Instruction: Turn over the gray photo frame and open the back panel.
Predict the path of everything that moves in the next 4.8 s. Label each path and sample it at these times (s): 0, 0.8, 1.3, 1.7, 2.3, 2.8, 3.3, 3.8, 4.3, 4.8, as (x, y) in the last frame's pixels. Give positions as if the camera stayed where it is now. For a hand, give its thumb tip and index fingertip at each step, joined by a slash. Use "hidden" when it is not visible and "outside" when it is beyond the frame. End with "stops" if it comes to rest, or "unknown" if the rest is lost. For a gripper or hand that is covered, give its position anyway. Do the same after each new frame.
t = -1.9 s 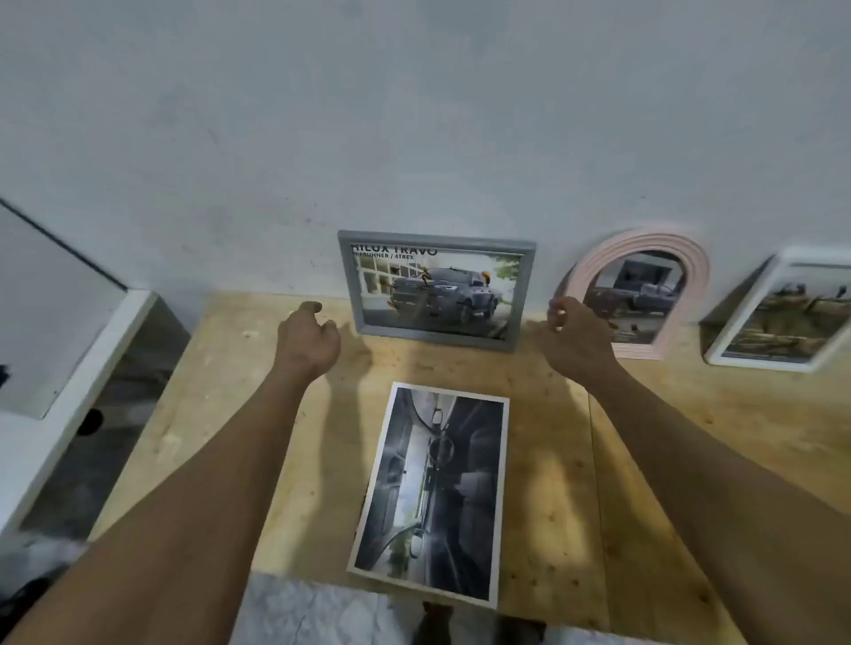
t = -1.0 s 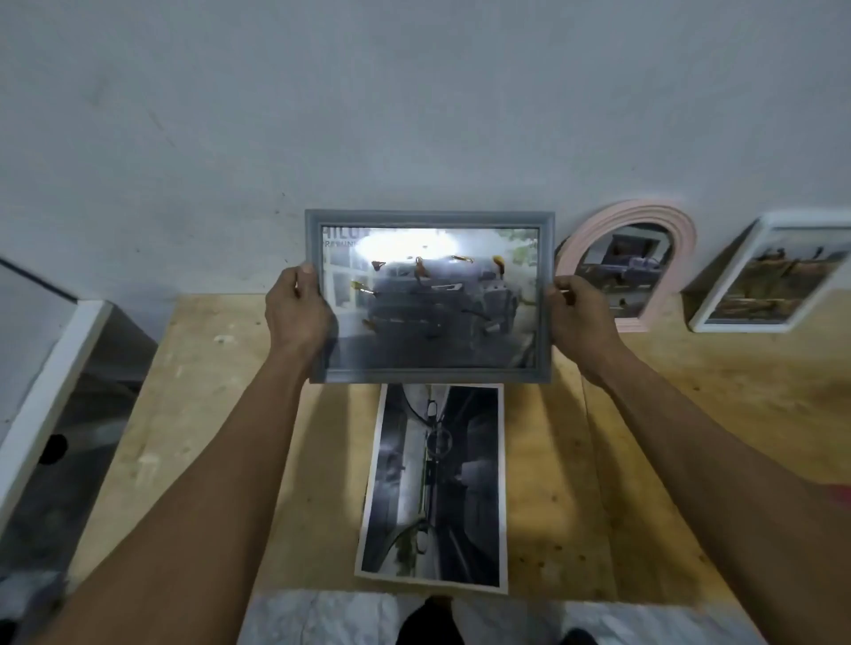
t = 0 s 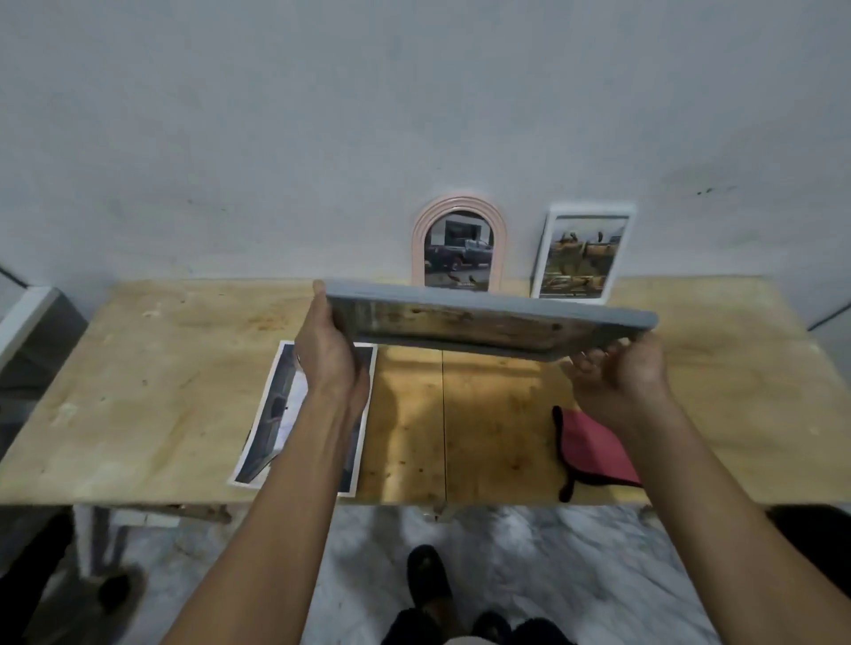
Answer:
gray rectangular photo frame: (485, 321) (448, 422) (469, 430) (469, 429) (459, 422) stops
brown cardboard back panel: hidden (445, 423) (467, 432) (468, 430) (457, 424) (461, 420) (469, 425) (485, 425) (507, 419) (532, 417)
Hilux truck print with gray reverse side: (479, 327) hidden hidden hidden hidden hidden (409, 430) stops
left hand: (334, 287)/(357, 292) (362, 422)/(364, 430) (393, 446)/(389, 436) (433, 461)/(404, 394) (425, 464)/(401, 398) (428, 463)/(404, 396) (427, 461)/(383, 387) (433, 457)/(384, 389) (420, 487)/(385, 392) (419, 489)/(394, 398)
right hand: (618, 316)/(584, 317) (536, 433)/(535, 416) (547, 435)/(553, 409) (541, 450)/(545, 441) (532, 412)/(559, 428) (528, 423)/(542, 430) (527, 425)/(539, 434) (534, 423)/(549, 439) (572, 419)/(569, 423) (601, 409)/(607, 408)

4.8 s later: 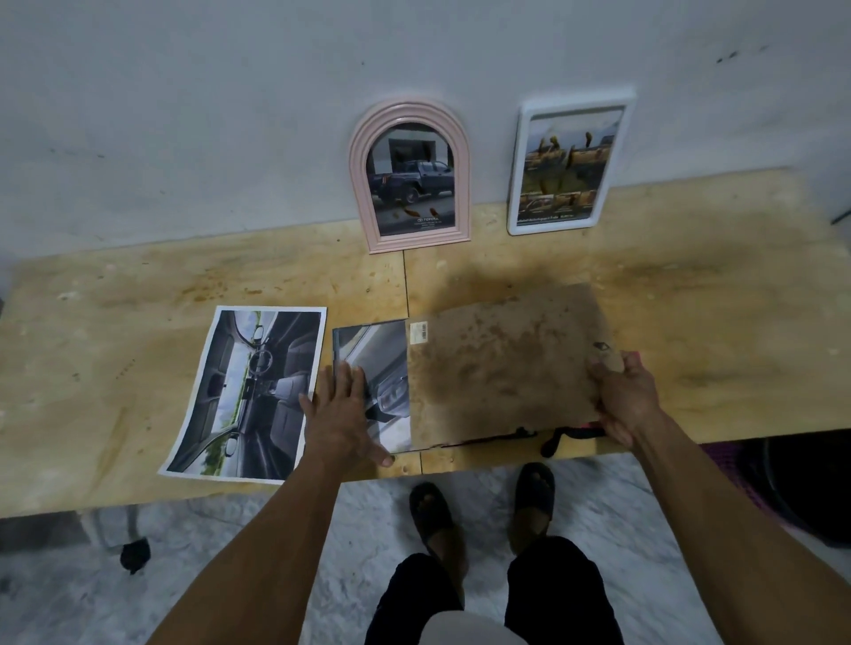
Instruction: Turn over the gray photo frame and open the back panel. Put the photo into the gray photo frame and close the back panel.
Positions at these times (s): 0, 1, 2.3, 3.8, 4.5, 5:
brown cardboard back panel: (513, 368) (579, 320) (603, 286) stops
Hilux truck print with gray reverse side: (380, 383) (380, 383) (380, 383) (426, 384) (425, 379) (406, 355)
left hand: (391, 462)/(355, 364) (578, 310)/(567, 296) (474, 370)/(466, 355) (344, 388)/(342, 387) (341, 384)/(343, 391) (303, 371)/(316, 394)
right hand: (590, 358)/(597, 356) (717, 299)/(717, 294) (611, 348)/(606, 345) (500, 415)/(509, 378) (503, 377)/(507, 385) (507, 339)/(496, 358)

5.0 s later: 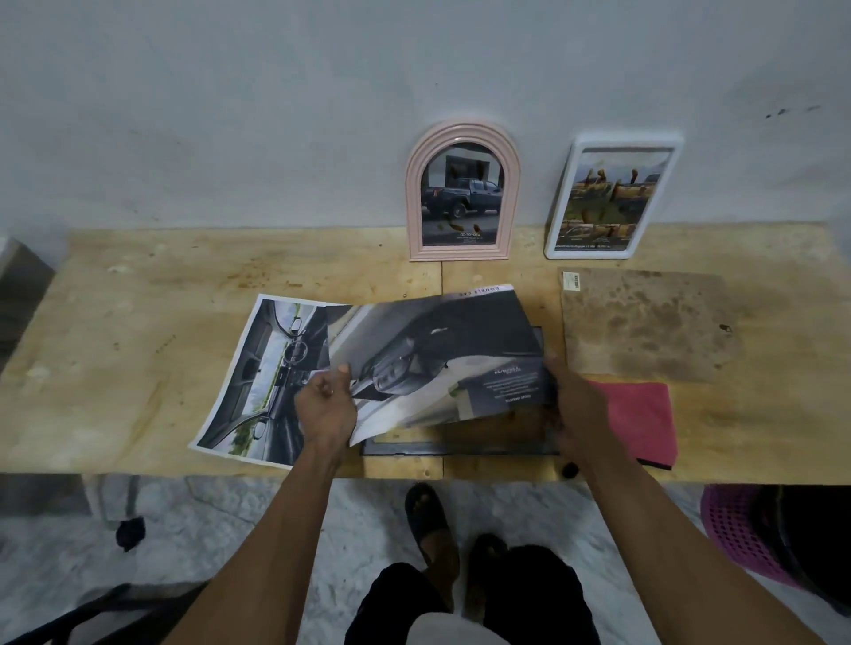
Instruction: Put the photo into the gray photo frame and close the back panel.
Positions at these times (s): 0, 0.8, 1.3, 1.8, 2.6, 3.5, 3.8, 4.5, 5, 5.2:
Hilux truck print with gray reverse side: (436, 362) (282, 430) (133, 401) (153, 386) stops
white-bordered car interior photo: (266, 380) (266, 380) (266, 380) (266, 380) (271, 379) (275, 393) (264, 385) (277, 346) (438, 321) (487, 325)
left hand: (342, 365)/(352, 389) (180, 438)/(148, 446) (46, 423)/(41, 415) (77, 397)/(78, 389) (208, 385)/(205, 386) (215, 409)/(213, 410) (207, 397)/(197, 412) (206, 346)/(203, 348) (331, 367)/(340, 317) (386, 394)/(394, 365)
right hand: (544, 354)/(529, 372) (337, 424)/(334, 422) (180, 400)/(172, 391) (175, 374)/(184, 373) (301, 397)/(324, 384) (313, 392)/(318, 398) (317, 375)/(309, 395) (335, 323)/(360, 331) (505, 337)/(508, 302) (570, 348)/(564, 318)

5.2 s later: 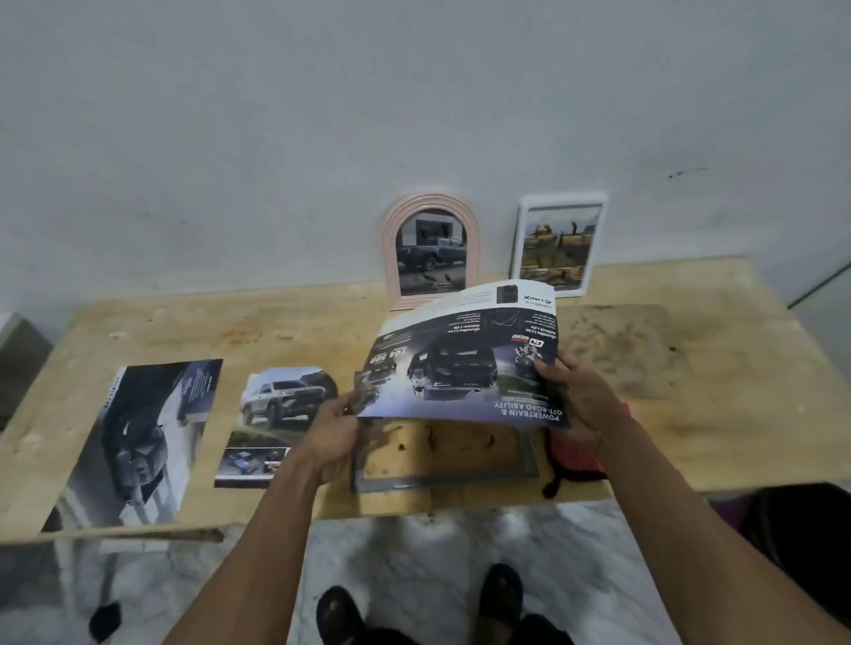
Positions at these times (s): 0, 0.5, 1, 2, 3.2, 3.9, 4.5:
brown cardboard back panel: (614, 350) (614, 350) (614, 350) (614, 350) (614, 350) (590, 364) (578, 374)
white-bordered car interior photo: (461, 359) (450, 437) (446, 431) (441, 436) (395, 443) stops
left hand: (375, 428)/(381, 402) (385, 451)/(367, 451) (375, 438)/(361, 444) (395, 454)/(363, 417) (489, 377)/(461, 363) (574, 348)/(558, 361) (557, 336)/(518, 352)
right hand: (531, 371)/(525, 347) (523, 438)/(521, 426) (508, 420)/(521, 415) (500, 439)/(511, 406) (584, 387)/(584, 368) (672, 352)/(678, 340) (660, 342)/(666, 355)

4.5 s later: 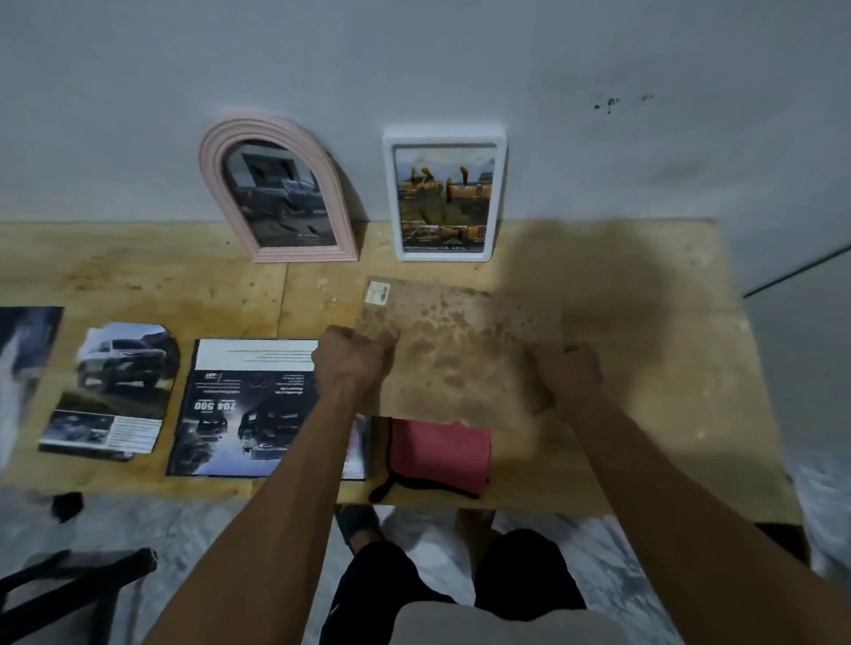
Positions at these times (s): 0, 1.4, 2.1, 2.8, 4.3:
brown cardboard back panel: (460, 354) (331, 414) (313, 410) (293, 410) (272, 411)
left hand: (396, 327)/(356, 338) (178, 433)/(175, 418) (180, 432)/(178, 408) (172, 423)/(182, 416) (243, 474)/(235, 390)
right hand: (529, 342)/(541, 355) (364, 407)/(415, 377) (342, 402)/(395, 377) (326, 398)/(364, 394) (280, 459)/(306, 401)

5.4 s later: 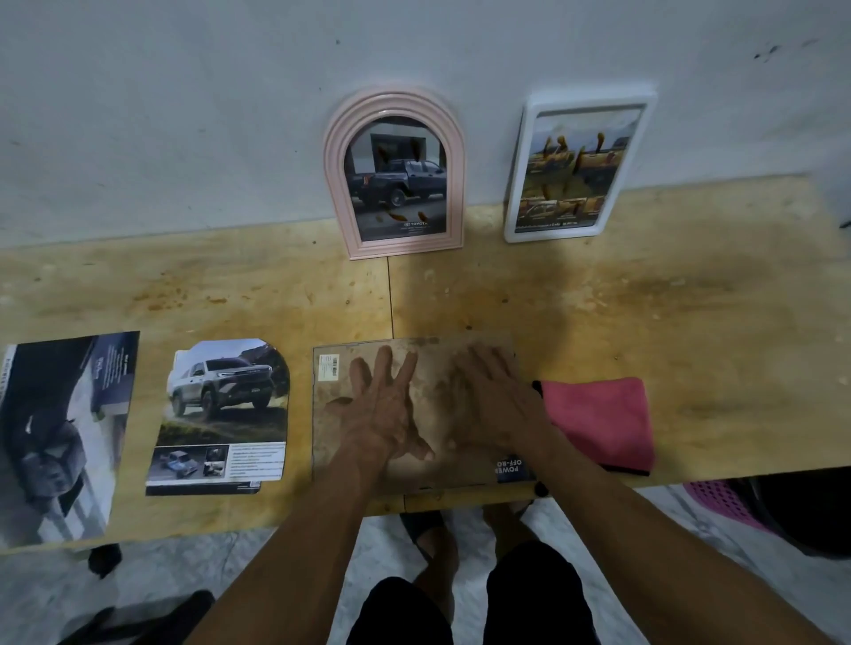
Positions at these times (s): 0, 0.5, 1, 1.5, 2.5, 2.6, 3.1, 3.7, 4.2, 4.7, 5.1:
left hand: (433, 457)/(414, 349) (434, 458)/(415, 345) (433, 462)/(417, 351) (417, 469)/(369, 375) (464, 420)/(433, 332) (454, 429)/(433, 335) (437, 432)/(444, 337) (465, 444)/(452, 345) (408, 512)/(399, 394) stops
right hand: (446, 440)/(461, 344) (449, 423)/(470, 336) (447, 438)/(472, 341) (441, 442)/(465, 370) (450, 411)/(502, 329) (451, 422)/(499, 329) (509, 398)/(512, 366) (503, 394)/(504, 364) (449, 394)/(472, 334) (451, 403)/(473, 341) (446, 386)/(477, 332)

